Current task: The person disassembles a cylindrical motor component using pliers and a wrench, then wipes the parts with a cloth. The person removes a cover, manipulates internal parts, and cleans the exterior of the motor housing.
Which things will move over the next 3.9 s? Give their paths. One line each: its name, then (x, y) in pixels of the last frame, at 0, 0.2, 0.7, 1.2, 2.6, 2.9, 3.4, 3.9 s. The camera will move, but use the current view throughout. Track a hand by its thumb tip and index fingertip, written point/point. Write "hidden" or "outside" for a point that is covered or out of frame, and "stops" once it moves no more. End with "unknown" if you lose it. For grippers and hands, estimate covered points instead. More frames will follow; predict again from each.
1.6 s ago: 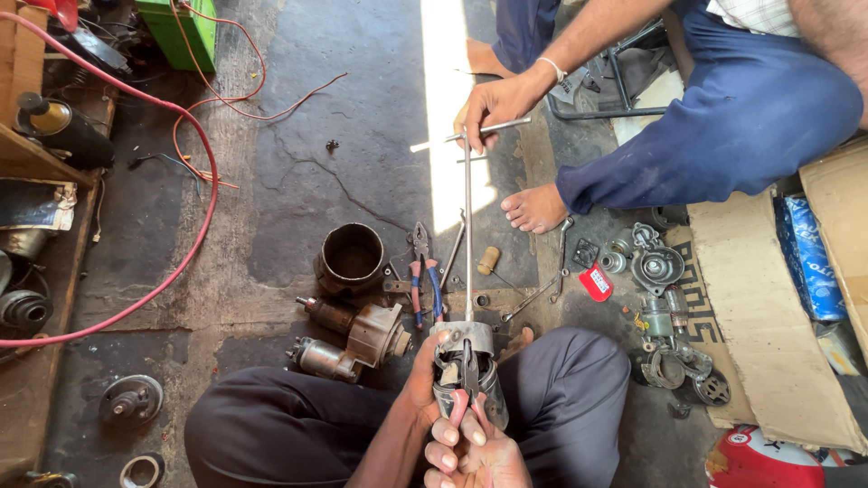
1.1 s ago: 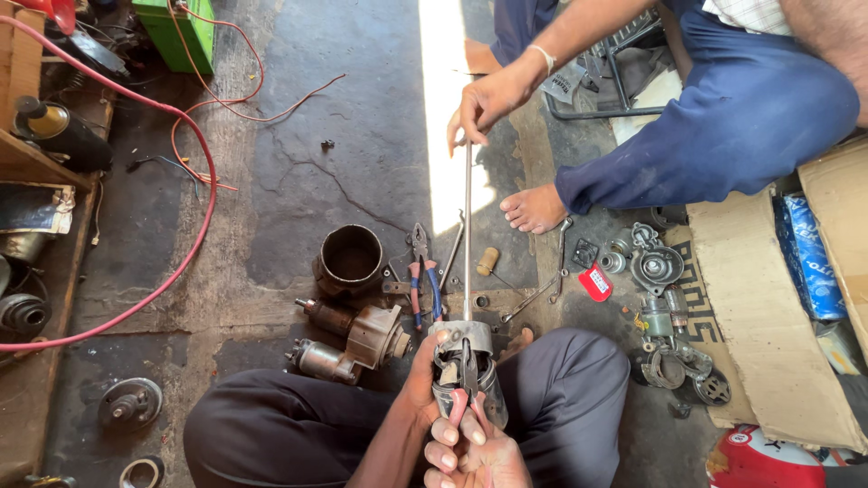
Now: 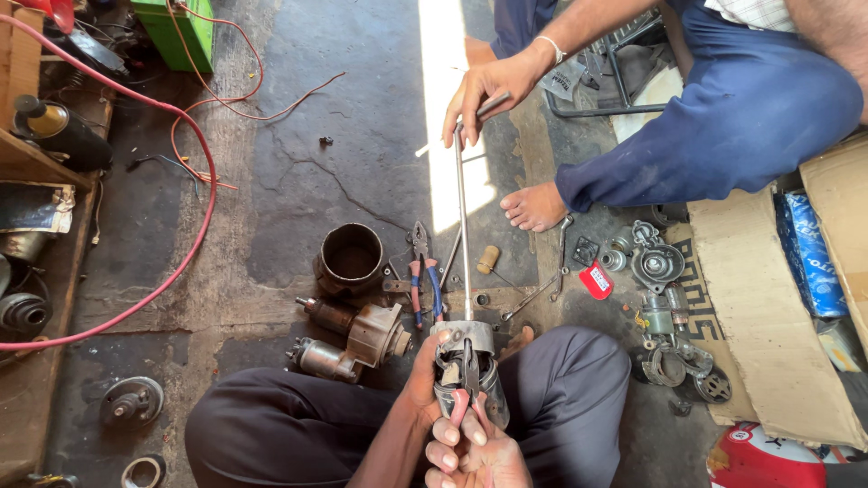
red-handled long-nose pliers: (469, 390) (469, 391) (468, 390) (467, 391) (459, 397) (451, 412) (452, 402) (505, 402)
round grey motor end cover: (469, 399) (470, 399) (469, 398) (468, 399) (467, 399) (462, 400) (456, 390) (446, 381)
metal brush holder housing with terminal lug: (464, 348) (464, 349) (464, 348) (462, 349) (454, 351) (445, 356) (438, 349) (419, 336)
left hand: (445, 331)/(473, 340) (444, 332)/(473, 339) (443, 332)/(471, 336) (442, 333)/(471, 338) (432, 338)/(465, 332) (422, 349)/(457, 325) (416, 340)/(439, 317) (384, 320)/(433, 314)
right hand: (484, 397)/(482, 443) (484, 397)/(481, 443) (485, 397)/(481, 442) (484, 398)/(480, 444) (471, 407)/(470, 453) (465, 416)/(468, 467) (456, 465)/(469, 445) (538, 457)/(489, 414)

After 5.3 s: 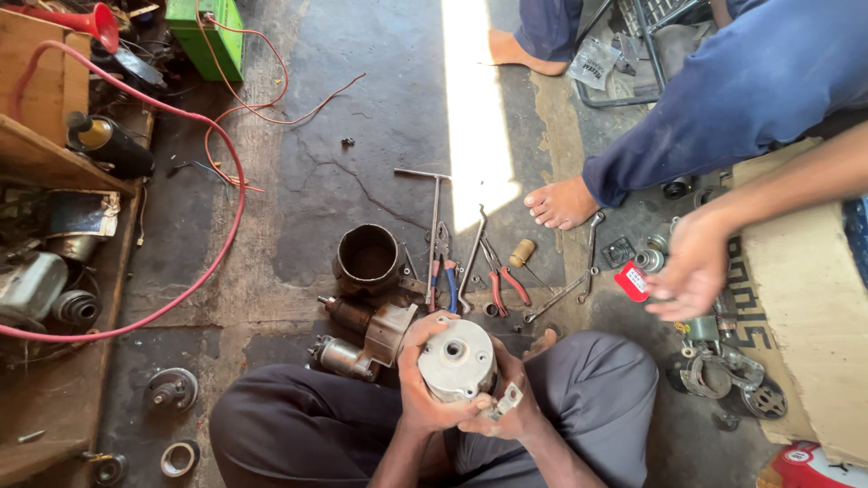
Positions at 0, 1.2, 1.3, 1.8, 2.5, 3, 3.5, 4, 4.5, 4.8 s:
round grey motor end cover: (456, 359) (302, 299) (308, 301) (316, 314) (311, 320) (322, 313) (338, 310) (343, 308) (333, 310) (363, 337)
metal brush holder housing with terminal lug: (486, 386) (542, 325) (545, 328) (530, 335) (494, 249) (498, 257) stops
left hand: (489, 401)/(442, 325) (277, 296)/(299, 275) (282, 303)/(301, 278) (280, 313)/(315, 289) (261, 317)/(329, 296) (273, 311)/(338, 290) (292, 306)/(357, 288) (296, 302)/(359, 287) (282, 306)/(351, 292) (308, 324)/(406, 326)
right hand: (457, 425)/(467, 333) (499, 348)/(538, 304) (509, 352)/(551, 312) (505, 360)/(548, 324) (474, 273)/(516, 240) (476, 288)/(531, 241) (475, 387)/(479, 376) (512, 324)/(505, 322) (523, 304)/(530, 288) (547, 322)/(557, 297)

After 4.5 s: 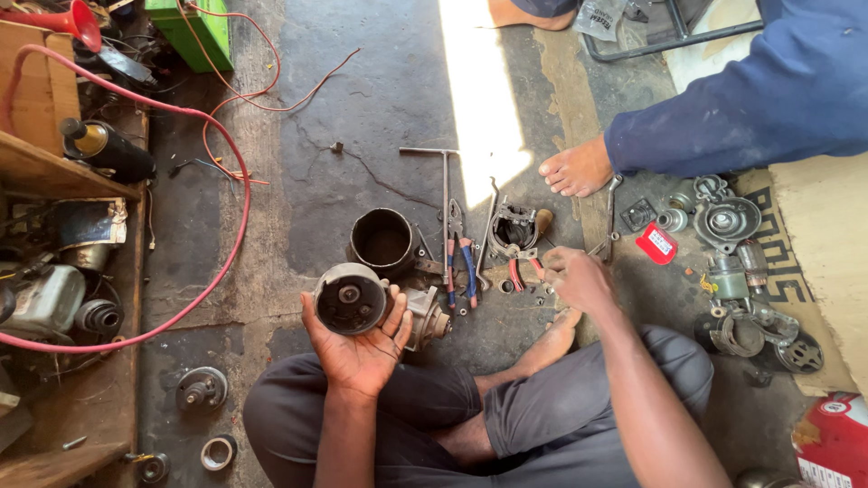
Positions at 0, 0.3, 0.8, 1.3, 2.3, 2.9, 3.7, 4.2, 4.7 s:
round grey motor end cover: (351, 298) (385, 324) (427, 310) (512, 336) (518, 303) stops
metal brush holder housing with terminal lug: (514, 229) (514, 229) (514, 229) (514, 229) (514, 229) (512, 231) (492, 315) (565, 236) (564, 235)
left hand: (300, 299)/(367, 279) (328, 316)/(427, 309) (456, 336)/(407, 270) (530, 376)/(497, 295) (520, 340)/(516, 294) (445, 307)/(430, 287) (494, 371)/(457, 293) (288, 314)/(293, 282) (279, 304)/(281, 285)
right hand: (542, 276)/(548, 259) (568, 293)/(576, 266) (571, 277)/(567, 258) (567, 282)/(552, 261) (518, 274)/(536, 233) (489, 260)/(511, 216) (481, 336)/(501, 281) (533, 252)/(581, 227) (533, 253)/(589, 235)

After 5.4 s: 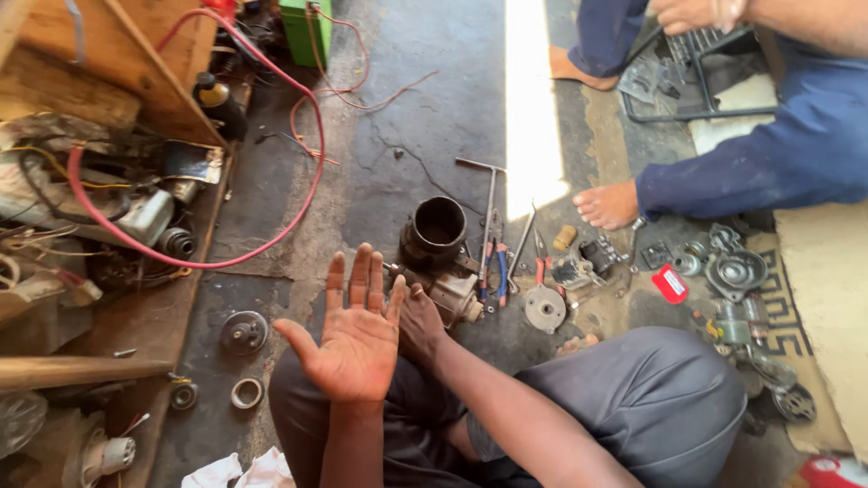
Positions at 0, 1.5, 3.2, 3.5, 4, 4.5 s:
white cloth: (244, 473) (345, 438) (418, 379) (358, 429) (358, 418) (367, 345)
left hand: (279, 322)/(344, 258) (401, 424)/(360, 396) (437, 404)/(419, 382) (321, 448)/(295, 428) (436, 417)/(419, 371) (416, 342)/(416, 314)
right hand: (386, 319)/(384, 300) (369, 420)/(331, 445) (477, 366)/(458, 347) (447, 344)/(439, 326) (443, 334)/(445, 330) (465, 294)/(460, 291)

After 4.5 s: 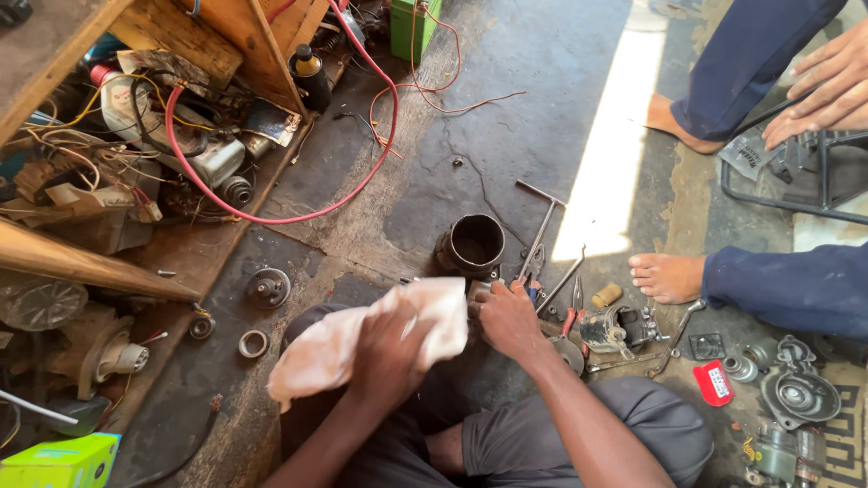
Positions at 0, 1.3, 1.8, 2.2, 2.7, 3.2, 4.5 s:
white cloth: (366, 339) (402, 354) (439, 353) (428, 343) (422, 323) (419, 304) (429, 257)
starter motor body with armature and solenoid: (477, 305) (461, 311) (468, 308) (466, 307) (467, 299) (482, 301) (481, 232)
left hand: (420, 350)/(428, 323) (358, 345)/(363, 335) (421, 326)/(428, 306) (443, 340)/(447, 308) (449, 326)/(452, 309) (436, 309)/(459, 284) (444, 236)/(460, 200)
right hand: (486, 319)/(482, 314) (478, 322)/(466, 319) (478, 322)/(471, 319) (473, 321)/(468, 319) (497, 305)/(487, 278) (620, 267)/(621, 253) (634, 359)/(637, 368)

